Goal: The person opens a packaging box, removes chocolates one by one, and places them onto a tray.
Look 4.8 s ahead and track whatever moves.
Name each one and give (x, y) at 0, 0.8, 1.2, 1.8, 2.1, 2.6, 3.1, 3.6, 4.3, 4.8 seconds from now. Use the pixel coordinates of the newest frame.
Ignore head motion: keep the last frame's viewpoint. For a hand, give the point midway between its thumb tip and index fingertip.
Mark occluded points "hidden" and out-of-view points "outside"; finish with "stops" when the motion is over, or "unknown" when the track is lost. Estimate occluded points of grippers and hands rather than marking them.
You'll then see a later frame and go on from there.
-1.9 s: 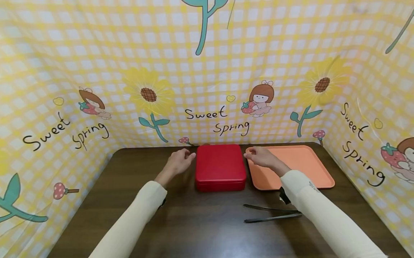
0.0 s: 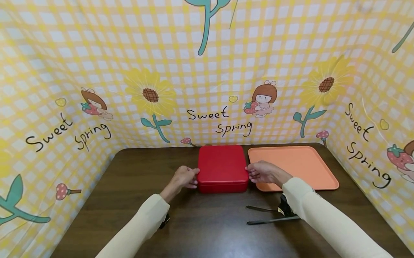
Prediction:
red square box lid: (223, 163) (223, 162) (223, 161) (223, 160) (222, 158) (222, 156) (222, 153) (223, 153) (221, 146) (219, 150)
left hand: (191, 173) (192, 171) (192, 168) (191, 159) (192, 157) (191, 154) (189, 149) (190, 149) (188, 145) (187, 147)
right hand: (238, 170) (238, 166) (239, 164) (238, 156) (237, 155) (239, 152) (239, 152) (239, 151) stops

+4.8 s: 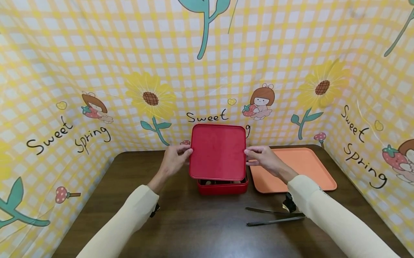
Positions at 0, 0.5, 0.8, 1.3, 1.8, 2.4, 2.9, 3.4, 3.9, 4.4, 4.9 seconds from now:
red square box lid: (218, 152) (219, 156) (219, 158) (216, 159) (205, 159) (190, 157) (180, 158) (173, 161) (169, 167) (165, 172) (165, 173)
left hand: (186, 149) (188, 152) (188, 153) (185, 154) (176, 154) (162, 153) (152, 154) (145, 157) (142, 161) (139, 166) (139, 170)
right hand: (236, 151) (236, 152) (236, 154) (237, 157) (242, 169) (250, 190) (259, 207) (264, 214) (269, 217) stops

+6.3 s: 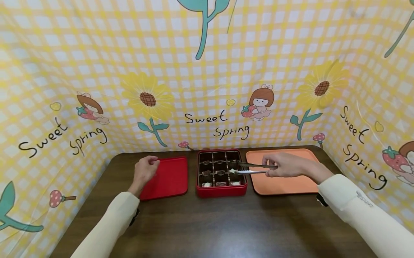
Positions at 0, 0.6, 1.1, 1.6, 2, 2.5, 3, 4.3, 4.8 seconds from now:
metal tongs: (257, 168) (256, 170) (256, 170) (252, 170) (248, 171) (245, 171) (245, 171) (248, 170) (252, 157)
white heart-shaped chocolate: (235, 183) (235, 183) (235, 183) (235, 183) (235, 183) (235, 183) (235, 183) (235, 178) (237, 163)
left hand: (153, 159) (182, 160) (192, 164) stops
right hand: (256, 172) (248, 170) (250, 171) (246, 173) (242, 173) (241, 175) (239, 175) (246, 172) (252, 159)

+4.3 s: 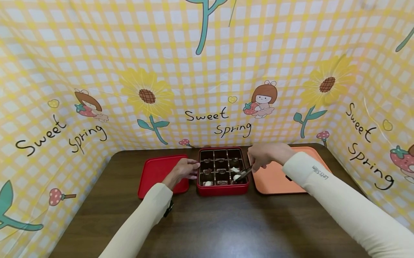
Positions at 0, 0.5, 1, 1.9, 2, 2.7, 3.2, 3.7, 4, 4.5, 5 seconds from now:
metal tongs: (250, 169) (254, 156) (268, 148) (273, 151) (273, 151) (273, 152) (259, 147) (251, 151) (247, 158) (244, 162) (242, 163)
white heart-shaped chocolate: (237, 177) (239, 162) (254, 151) (262, 154) stops
right hand: (247, 171) (253, 158) (267, 151) (268, 155) (268, 155) (268, 155) (258, 150) (249, 155) (246, 160) (243, 163) (240, 164)

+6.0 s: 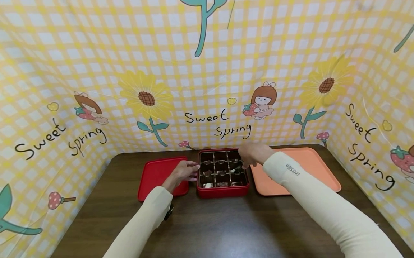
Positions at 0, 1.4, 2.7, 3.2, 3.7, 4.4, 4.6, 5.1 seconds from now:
metal tongs: (241, 165) (252, 153) (289, 153) (289, 154) (278, 144) (246, 148) (244, 150) (243, 153)
white rectangular chocolate: (235, 171) (240, 159) (279, 156) stops
right hand: (237, 167) (251, 154) (285, 156) (284, 157) (274, 147) (243, 148) (242, 150) (239, 154)

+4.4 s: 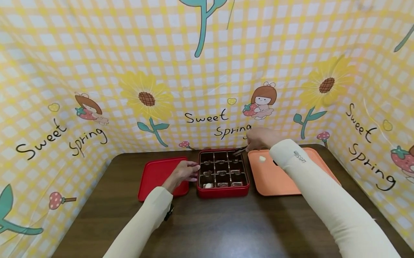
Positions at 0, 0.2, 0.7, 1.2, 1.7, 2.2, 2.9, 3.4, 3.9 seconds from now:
metal tongs: (246, 148) (244, 150) (243, 154) (242, 156) (241, 156) (241, 156) (243, 154) (244, 148) (251, 143)
dark chocolate piece: hidden hidden hidden hidden hidden hidden (235, 159) (234, 154) (240, 147)
right hand: (243, 148) (242, 151) (239, 155) (237, 156) (236, 157) (237, 158) (239, 153) (242, 148) (249, 143)

